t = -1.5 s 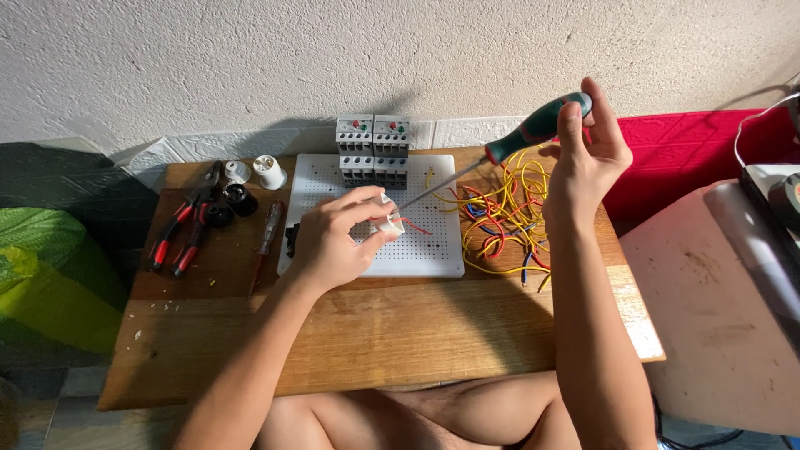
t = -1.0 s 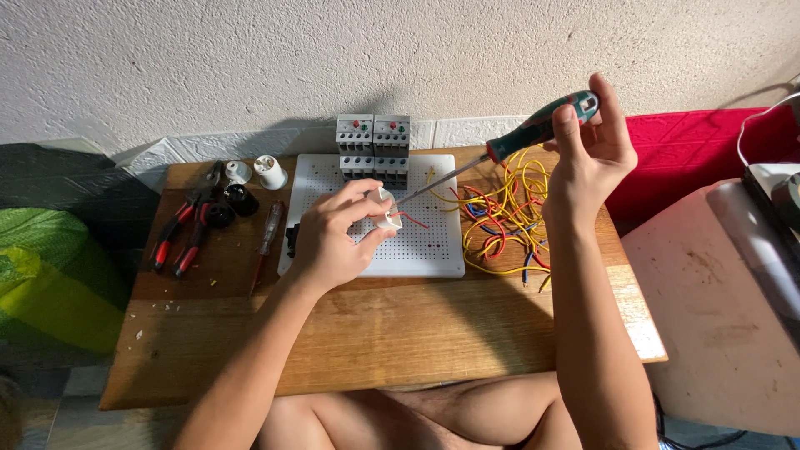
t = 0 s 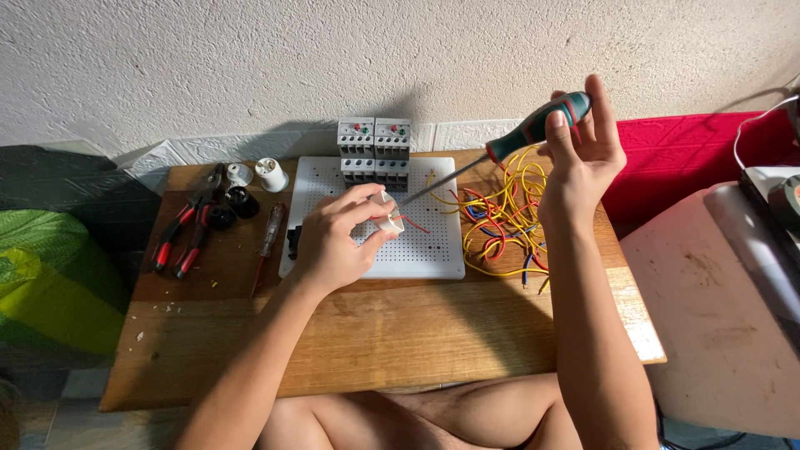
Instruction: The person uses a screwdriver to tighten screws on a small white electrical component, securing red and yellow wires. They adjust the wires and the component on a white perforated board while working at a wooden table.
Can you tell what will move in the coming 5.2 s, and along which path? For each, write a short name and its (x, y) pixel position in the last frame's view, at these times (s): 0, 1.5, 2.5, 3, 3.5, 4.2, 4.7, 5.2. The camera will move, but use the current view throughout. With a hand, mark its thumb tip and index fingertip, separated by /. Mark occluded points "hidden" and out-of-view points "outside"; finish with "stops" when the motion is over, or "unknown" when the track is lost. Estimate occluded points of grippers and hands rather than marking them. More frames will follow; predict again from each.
green-handled screwdriver: (502, 148) (503, 147) (529, 150) (447, 200) (437, 219) stops
small white switch with red wires: (388, 215) (386, 211) (369, 193) (369, 187) (374, 188) (381, 198) (406, 182) (408, 187)
left hand: (395, 228)/(390, 217) (394, 227)/(390, 205) (374, 210)/(370, 172) (378, 204)/(359, 156) (388, 208)/(356, 156) (388, 214)/(363, 154) (361, 191)/(368, 168) (373, 199)/(379, 198)
right hand: (554, 116)/(594, 81) (551, 115)/(582, 80) (586, 107)/(619, 91) (453, 157)/(479, 142) (419, 198)/(425, 143) (392, 228)/(397, 171) (423, 179)/(414, 184) (423, 173)/(422, 200)

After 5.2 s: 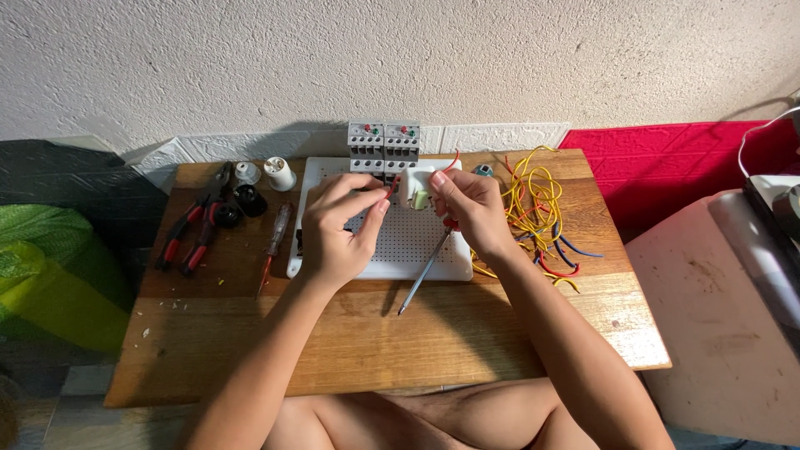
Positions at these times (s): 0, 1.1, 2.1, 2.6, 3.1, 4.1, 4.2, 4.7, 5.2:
small white switch with red wires: (418, 189) (397, 198) (397, 218) (391, 210) (394, 209) (396, 215) (395, 224) (390, 239) (391, 244)
left hand: (384, 199)/(389, 199) (403, 216)/(388, 191) (392, 235)/(388, 212) (389, 227)/(378, 202) (395, 239)/(384, 192) (385, 238)/(390, 198) (381, 245)/(388, 209) (376, 258)/(380, 232) (375, 266)/(379, 242)
right hand: (432, 175)/(431, 202) (410, 202)/(403, 212) (419, 201)/(406, 187) (402, 225)/(390, 190) (406, 225)/(400, 183) (405, 235)/(406, 197) (404, 246)/(403, 207) (399, 258)/(399, 223) (399, 261)/(397, 229)

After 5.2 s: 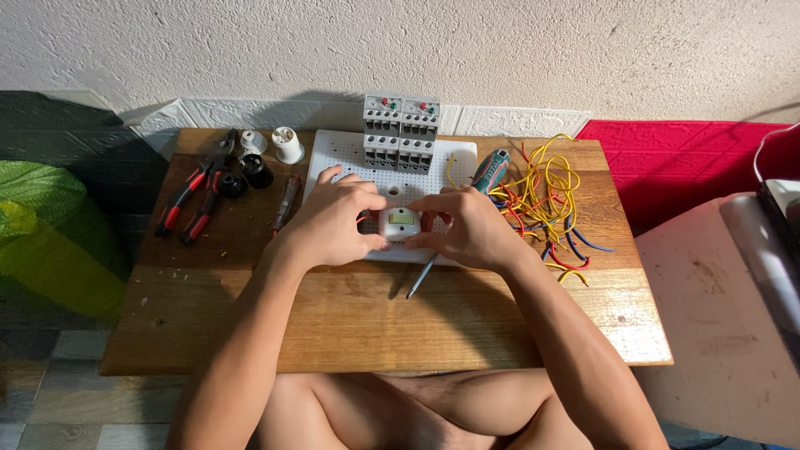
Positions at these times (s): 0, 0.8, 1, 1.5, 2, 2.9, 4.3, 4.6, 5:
green-handled screwdriver: (452, 220) (452, 220) (452, 220) (452, 220) (481, 204) (476, 127) (446, 205) (501, 144) (499, 108)
left hand: (383, 245)/(387, 221) (382, 241)/(382, 226) (382, 244)/(382, 224) (393, 236)/(400, 221) (397, 243)/(403, 224) (398, 242)/(402, 226) (394, 237)/(397, 230) (401, 242)/(399, 226) (399, 247)/(404, 219)
right hand: (408, 242)/(407, 209) (412, 244)/(411, 209) (409, 243)/(412, 211) (409, 243)/(412, 206) (470, 164)/(513, 149) (544, 63)/outside (434, 222)/(425, 194) (464, 171)/(475, 132) (563, 13)/outside

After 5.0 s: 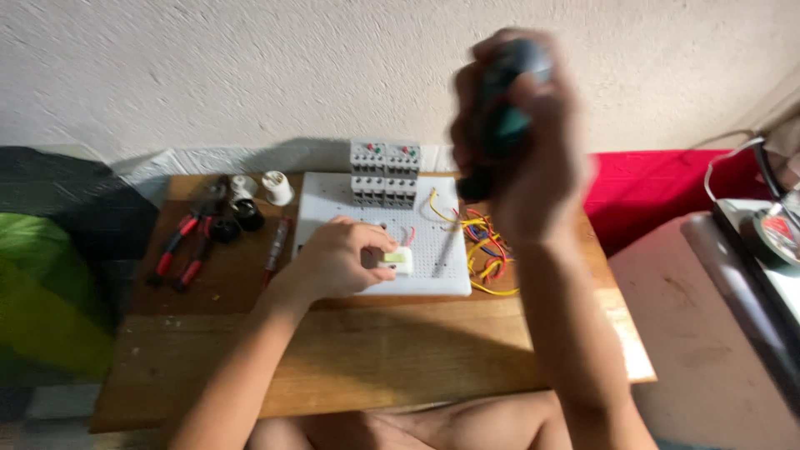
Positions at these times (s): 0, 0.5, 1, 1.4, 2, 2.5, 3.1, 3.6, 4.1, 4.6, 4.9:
green-handled screwdriver: (478, 179) (432, 196) (431, 194) (427, 197) (407, 205) (406, 224) (439, 189) stops
left hand: (391, 279)/(395, 252) (393, 275)/(381, 270) (393, 276)/(392, 260) (394, 277)/(387, 265) (390, 270)/(385, 266) (391, 272)/(394, 249) stops
right hand: (522, 89)/(487, 58) (466, 137)/(441, 111) (470, 128)/(446, 106) (448, 137)/(441, 94) (421, 176)/(406, 103) (361, 177)/(381, 149) (451, 102)/(475, 98) (438, 105)/(467, 99) (441, 106)/(471, 102) (452, 99)/(484, 107) (444, 104)/(472, 100)

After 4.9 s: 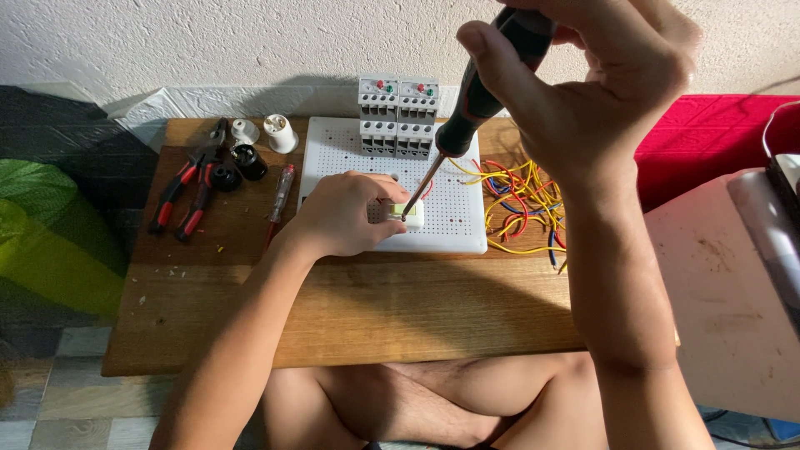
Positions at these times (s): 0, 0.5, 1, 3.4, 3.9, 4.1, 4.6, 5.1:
green-handled screwdriver: (458, 132) (454, 138) (441, 135) (447, 132) (433, 154) (431, 155) stops
left hand: (401, 228)/(405, 205) (405, 228)/(388, 226) (408, 227)/(390, 231) (402, 221)/(408, 214) (405, 235)/(408, 217) (404, 233)/(410, 210) (402, 232)/(407, 210) (403, 224)/(408, 201)
right hand: (474, 18)/(511, 9) (448, 31)/(495, 12) (435, 92)/(458, 15) (441, 71)/(468, 78) (442, 113)/(436, 20) (473, 94)/(440, 21) (465, 93)/(439, 19) (419, 122)/(452, 41)

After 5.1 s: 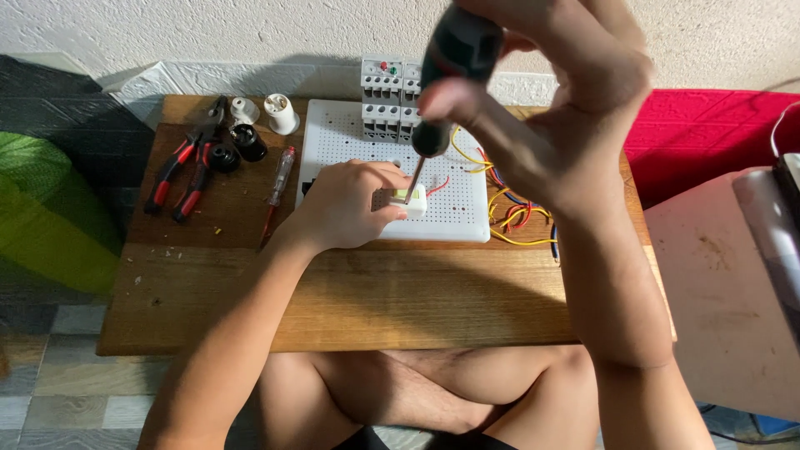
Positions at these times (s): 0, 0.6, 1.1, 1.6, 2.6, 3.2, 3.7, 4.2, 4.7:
green-handled screwdriver: (432, 132) (437, 134) (443, 129) (442, 136) (450, 149) (432, 137) (437, 129) stops
left hand: (403, 211)/(408, 188) (403, 210)/(410, 192) (378, 223)/(422, 168) (388, 209)/(419, 162) (388, 212)/(423, 162) (395, 213)/(407, 203) (393, 212)/(399, 205) (390, 212)/(395, 214) (397, 214)/(410, 203)
right hand: (425, 103)/(464, 16) (418, 109)/(464, 22) (445, 64)/(471, 46) (445, 79)/(447, 15) (419, 150)/(469, 10) (384, 77)/outside (435, 68)/outside (476, 95)/outside (427, 67)/outside

